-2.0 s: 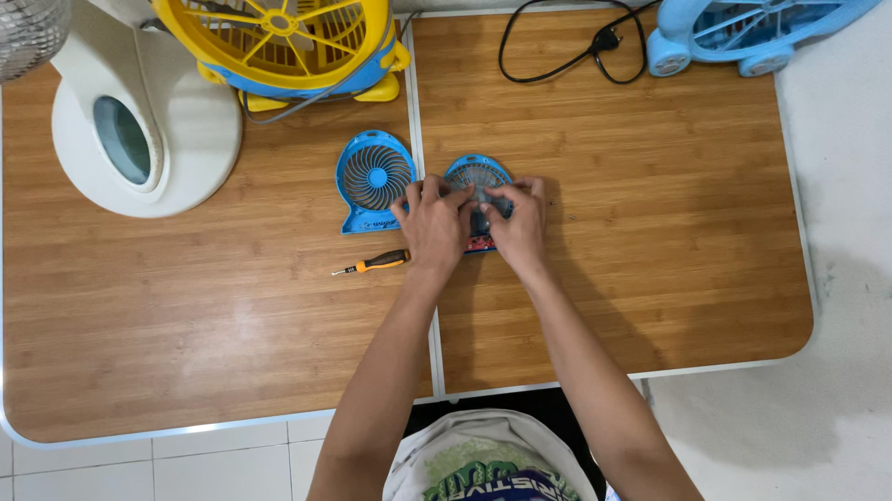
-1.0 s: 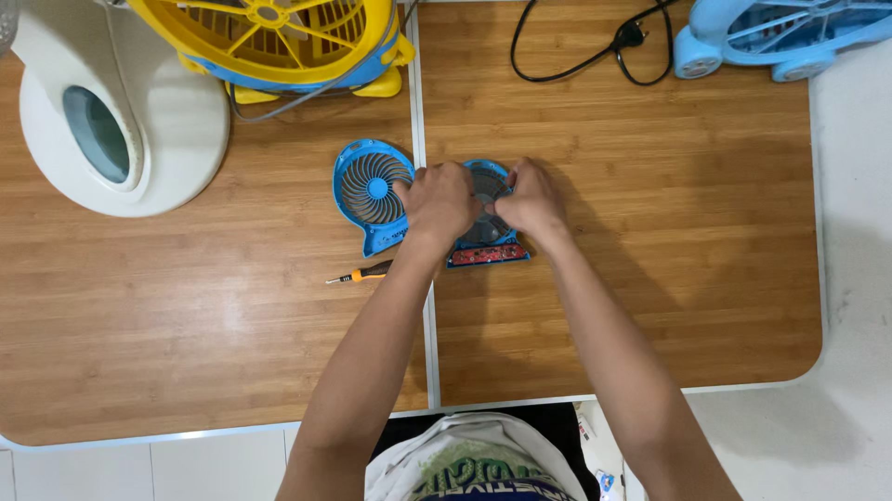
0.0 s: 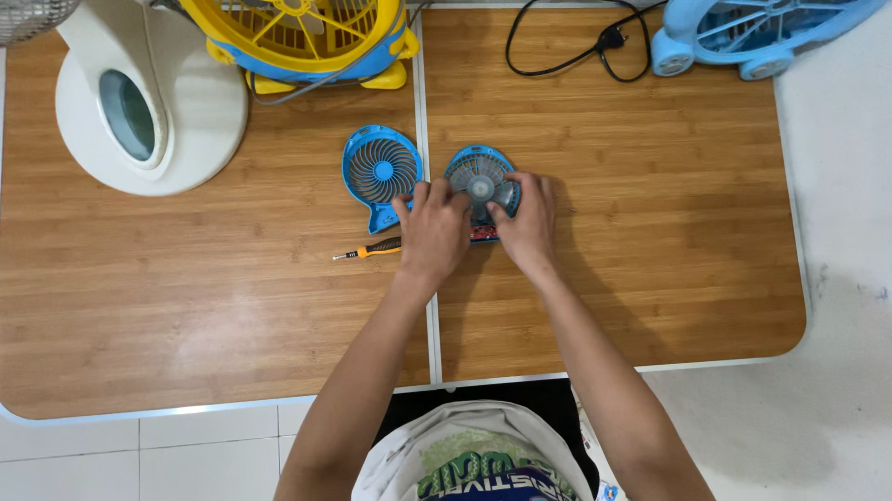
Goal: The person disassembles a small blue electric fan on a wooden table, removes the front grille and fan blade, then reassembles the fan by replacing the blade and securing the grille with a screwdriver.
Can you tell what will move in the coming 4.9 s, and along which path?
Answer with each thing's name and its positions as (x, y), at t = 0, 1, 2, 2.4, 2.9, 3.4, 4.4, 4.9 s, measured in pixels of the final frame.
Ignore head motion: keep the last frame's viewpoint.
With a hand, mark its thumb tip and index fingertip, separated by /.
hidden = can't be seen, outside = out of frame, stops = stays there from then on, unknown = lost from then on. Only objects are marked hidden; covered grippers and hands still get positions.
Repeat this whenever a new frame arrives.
left hand: (466, 219)/(465, 206) (470, 212)/(466, 190) (470, 225)/(483, 198) (468, 207)/(473, 174) (474, 219)/(479, 190) (469, 219)/(477, 194) (474, 235)/(475, 219) (469, 224)/(473, 197)
right hand: (491, 205)/(511, 178) (493, 199)/(494, 181) (503, 206)/(479, 184) (516, 217)/(498, 190) (505, 223)/(493, 184) (505, 227)/(488, 187) (486, 232)/(466, 201) (495, 222)/(502, 197)

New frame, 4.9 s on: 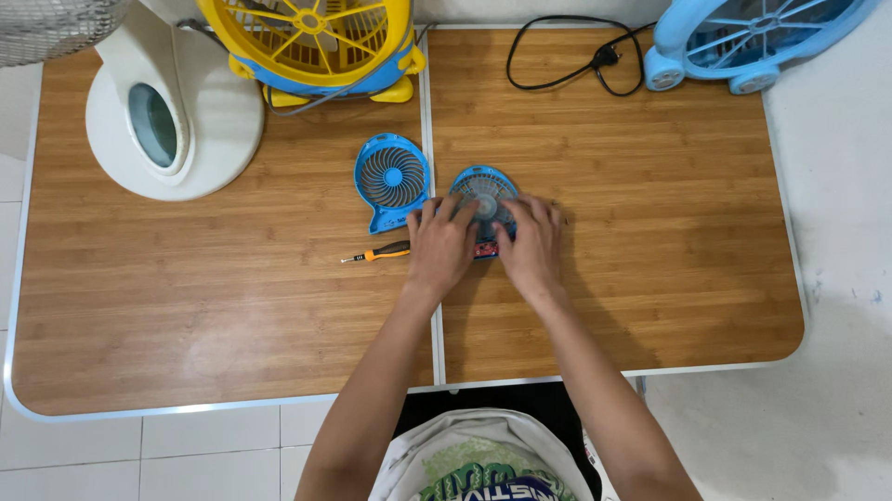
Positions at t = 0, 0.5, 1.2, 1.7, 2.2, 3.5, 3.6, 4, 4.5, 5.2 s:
small blue front fan grille: (392, 181) (392, 181) (392, 181) (392, 181) (392, 181) (401, 186) (399, 182) (463, 172) (502, 176) (495, 204)
small blue fan body: (485, 210) (490, 209) (490, 206) (491, 215) (489, 218) (480, 206) (480, 206) (481, 213) (497, 233) (492, 210)
left hand: (473, 228)/(477, 202) (479, 225)/(478, 210) (482, 216)/(477, 202) (480, 214)/(465, 169) (482, 216)/(462, 177) (420, 235)/(415, 204) (416, 230)/(413, 197) (465, 219)/(459, 185) (483, 220)/(478, 188) (479, 224)/(452, 187)
right hand: (498, 226)/(505, 202) (507, 208)/(501, 194) (502, 200)/(523, 179) (493, 213)/(520, 197) (490, 214)/(516, 199) (475, 212)/(482, 194) (476, 211)/(483, 193) (489, 183)/(493, 164) (524, 184)/(537, 146) (517, 215)/(528, 192)

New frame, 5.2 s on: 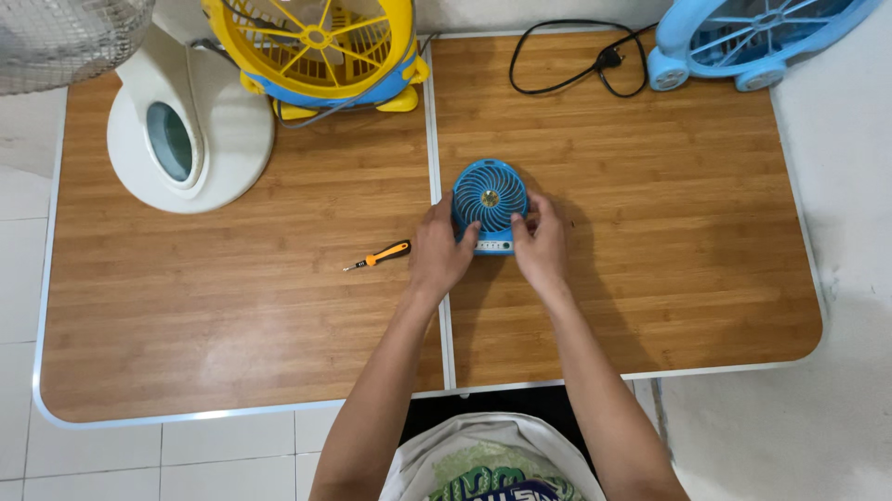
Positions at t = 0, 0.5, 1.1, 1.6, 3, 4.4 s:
left hand: (477, 225)/(449, 190) (474, 223)/(447, 189) (461, 217)/(446, 187) (463, 244)/(460, 218) stops
right hand: (515, 216)/(526, 193) (507, 218)/(526, 189) (505, 220)/(524, 190) (511, 232)/(516, 216) (517, 242)/(517, 225) (518, 241)/(519, 227)

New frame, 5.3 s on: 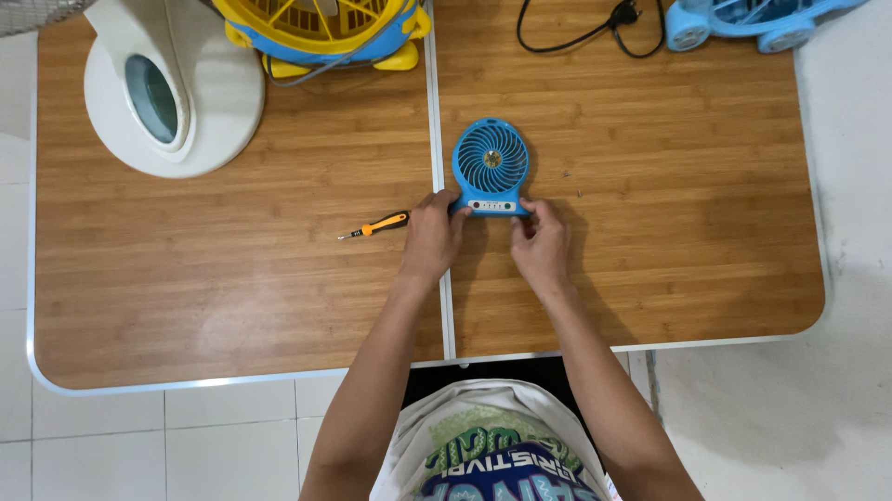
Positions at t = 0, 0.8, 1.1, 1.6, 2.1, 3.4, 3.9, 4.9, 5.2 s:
small blue fan body: (492, 171) (501, 159) (479, 163) (477, 174) (480, 185) (504, 179) (503, 173) (511, 176) (511, 176)
orange and black screwdriver: (376, 227) (376, 227) (376, 227) (376, 227) (376, 227) (376, 227) (370, 226) (460, 178) (546, 179)
left hand: (466, 208)/(457, 200) (462, 183)/(446, 160) (439, 147)/(445, 163) (456, 183)/(444, 167) (479, 237)/(442, 150) (507, 228)/(481, 149) (444, 224)/(432, 171) (451, 198)/(451, 175) (534, 192)/(547, 171)
right hand: (514, 221)/(519, 209) (507, 198)/(537, 163) (500, 204)/(504, 175) (532, 182)/(552, 158) (531, 179)/(533, 155) (553, 190)/(553, 177) (538, 196)/(546, 171) (490, 193)/(486, 182) (575, 190)/(577, 176)

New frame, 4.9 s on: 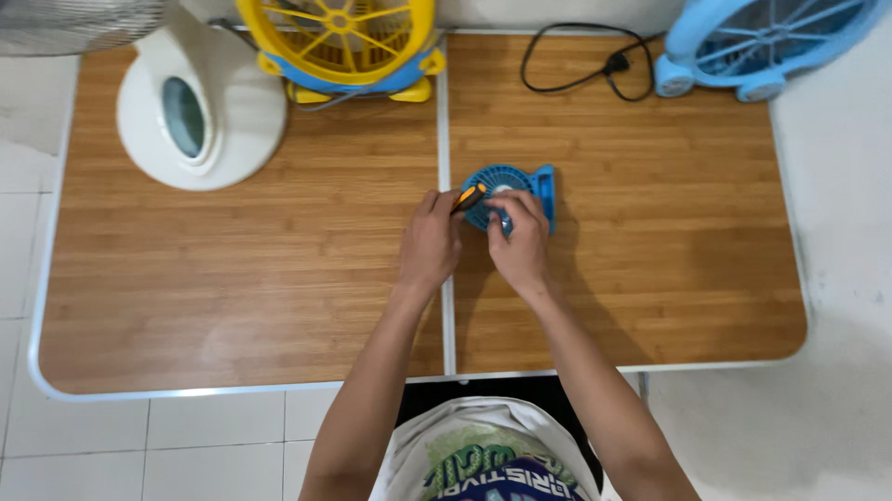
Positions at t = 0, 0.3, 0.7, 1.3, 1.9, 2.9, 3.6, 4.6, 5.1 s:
orange and black screwdriver: (466, 200) (546, 204) (565, 215) (543, 208) (429, 200) (427, 207) (414, 205) (466, 193) (467, 193)
left hand: (458, 216)/(458, 195) (534, 213)/(546, 195) (546, 221)/(566, 202) (536, 215)/(545, 197) (433, 205)/(429, 188) (427, 213)/(422, 197) (415, 211)/(409, 198) (467, 202)/(466, 183) (467, 202)/(466, 183)
right hand: (494, 213)/(490, 203) (571, 215)/(573, 203) (590, 227)/(595, 219) (598, 213)/(602, 211) (488, 188)/(484, 183) (470, 196)/(471, 191) (467, 193)/(472, 190) (480, 213)/(475, 205) (480, 214)/(473, 206)

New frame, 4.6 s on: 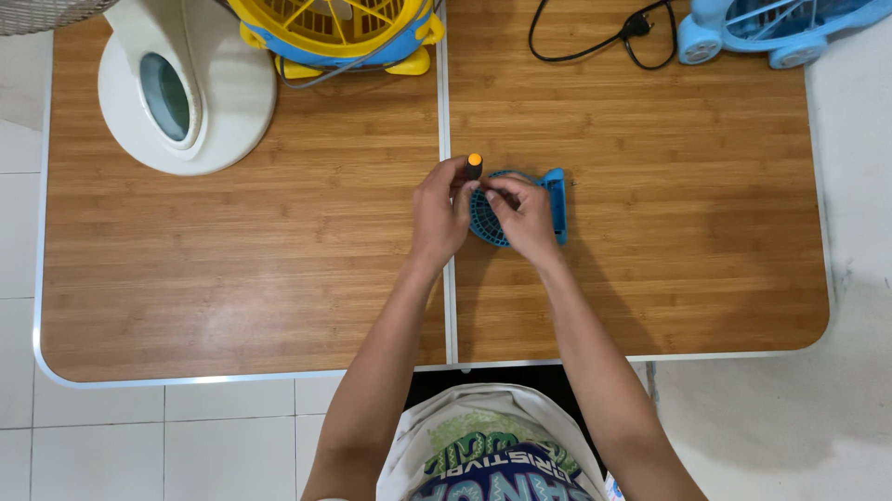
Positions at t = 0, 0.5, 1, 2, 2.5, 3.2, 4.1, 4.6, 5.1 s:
left hand: (474, 182)/(472, 161) (473, 181)/(472, 160) (474, 183)/(476, 159) (484, 170)/(473, 161) (474, 171)/(468, 152) (480, 177)/(488, 151) (492, 172)/(489, 151) (484, 169)/(489, 151) (488, 166)/(478, 151)

